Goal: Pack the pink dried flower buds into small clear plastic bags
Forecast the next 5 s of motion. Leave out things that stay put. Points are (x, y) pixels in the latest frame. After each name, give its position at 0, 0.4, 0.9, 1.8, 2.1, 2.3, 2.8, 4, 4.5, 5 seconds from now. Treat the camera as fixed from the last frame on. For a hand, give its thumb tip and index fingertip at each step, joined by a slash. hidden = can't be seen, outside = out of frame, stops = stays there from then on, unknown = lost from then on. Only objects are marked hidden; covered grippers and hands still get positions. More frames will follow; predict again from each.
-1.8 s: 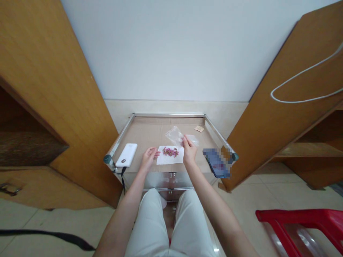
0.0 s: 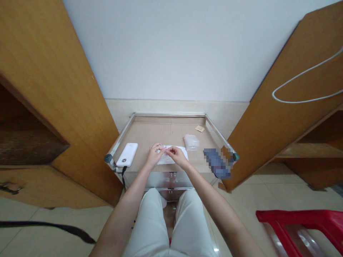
small clear plastic bag: (165, 155) (164, 154) (163, 155) (165, 155) (162, 153) (163, 153) (163, 153) (157, 149) (157, 149) (160, 149)
left hand: (165, 149)/(165, 151) (164, 150)/(165, 153) (163, 150)/(163, 153) (163, 151)/(165, 153) (165, 155)/(166, 147) (168, 158)/(166, 145) (168, 158)/(167, 146) (160, 148)/(156, 143) (161, 150)/(156, 144) (163, 151)/(157, 144)
right hand: (166, 151)/(167, 153) (164, 152)/(164, 153) (166, 150)/(166, 153) (167, 152)/(162, 155) (165, 154)/(165, 155) (166, 156)/(165, 153) (165, 155)/(166, 154) (176, 157)/(174, 158) (176, 156)/(174, 159) (164, 142)/(164, 142)

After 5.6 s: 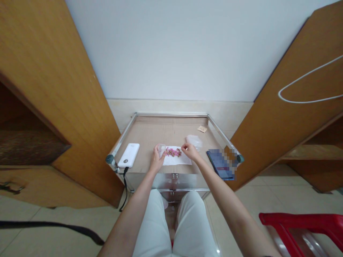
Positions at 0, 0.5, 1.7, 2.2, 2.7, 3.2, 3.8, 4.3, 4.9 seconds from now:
right hand: (182, 148)/(180, 149) (181, 155)/(180, 155) (185, 152)/(182, 152) (183, 152)/(181, 153) (166, 142)/(166, 142) (177, 145)/(176, 147) (180, 153)/(180, 154) (181, 152)/(181, 153) (168, 142)/(167, 146)

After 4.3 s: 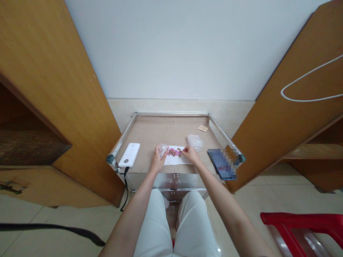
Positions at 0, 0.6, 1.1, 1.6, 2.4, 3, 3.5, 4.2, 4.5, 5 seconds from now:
left hand: (166, 152)/(160, 145) (166, 152)/(161, 145) (166, 152)/(161, 145) (166, 152)/(161, 145) (166, 152)/(161, 145) (166, 152)/(161, 145) (166, 152)/(161, 145) (167, 151)/(162, 145) (165, 150)/(160, 144) (167, 144)/(163, 140)
right hand: (182, 152)/(182, 153) (168, 142)/(168, 146) (180, 153)/(178, 153) (177, 154)/(179, 153) (166, 143)/(167, 144) (180, 154)/(182, 156) (179, 155)/(180, 156) (165, 143)/(165, 144) (165, 149)/(168, 147) (171, 141)/(170, 144)

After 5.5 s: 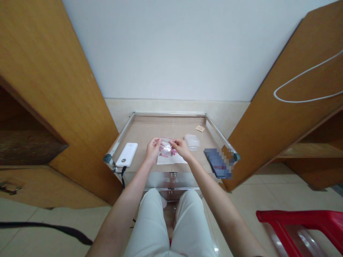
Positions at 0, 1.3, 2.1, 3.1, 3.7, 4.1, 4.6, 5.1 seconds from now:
small clear plastic bag: (166, 147) (167, 154) (169, 156) (168, 149) (168, 148) (157, 142) stops
left hand: (162, 139)/(162, 141) (168, 145)/(168, 146) (168, 146)/(168, 147) (167, 154)/(168, 152) (165, 152)/(164, 153) (153, 144)/(150, 141) (158, 151)/(158, 146) (158, 151)/(156, 144)
right hand: (169, 141)/(170, 145) (168, 145)/(168, 147) (168, 146)/(168, 148) (173, 142)/(171, 144) (176, 142)/(174, 145) (180, 148)/(179, 151) stops

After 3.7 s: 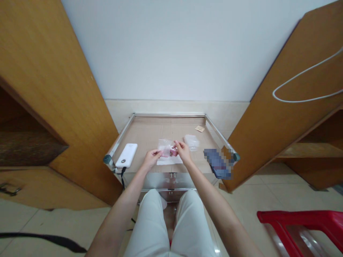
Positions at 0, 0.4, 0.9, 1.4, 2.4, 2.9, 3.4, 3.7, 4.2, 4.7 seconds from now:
small clear plastic bag: (167, 148) (156, 142) stops
small clear plastic bag: hidden hidden hidden hidden (188, 140) (189, 135) (166, 147) (168, 150) (167, 155) (166, 156)
left hand: (164, 152)/(164, 154) (153, 145)/(149, 141) (158, 152)/(158, 146) (157, 151)/(156, 145) (153, 152)/(154, 146) (152, 148)/(151, 143) (162, 149)/(158, 145) (160, 151)/(163, 150) (168, 149)/(168, 154) (167, 152)/(167, 154)
right hand: (176, 142)/(173, 145) (180, 148)/(178, 152) (179, 149)/(178, 153) (180, 149)/(178, 152) (193, 139)/(191, 141) (195, 137)/(194, 138) (173, 156)/(173, 157) (175, 152)/(173, 151) (171, 151)/(169, 152) (168, 153)/(168, 155)

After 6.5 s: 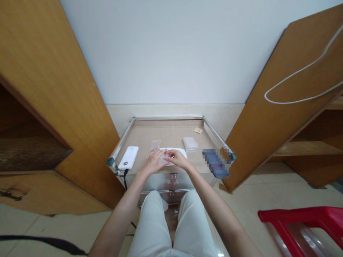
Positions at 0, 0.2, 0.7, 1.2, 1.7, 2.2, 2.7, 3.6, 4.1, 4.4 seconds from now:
left hand: (168, 163)/(168, 150) (168, 162)/(168, 151) (167, 160)/(165, 150) (163, 155)/(161, 148) stops
right hand: (164, 158)/(164, 157) (164, 157)/(165, 160) (168, 153)/(168, 156) (179, 152)/(178, 151) (175, 156)/(174, 156) (175, 155)/(175, 156) (164, 148)/(163, 153) (176, 156)/(173, 155) (175, 151)/(175, 152) (164, 148)/(164, 151)

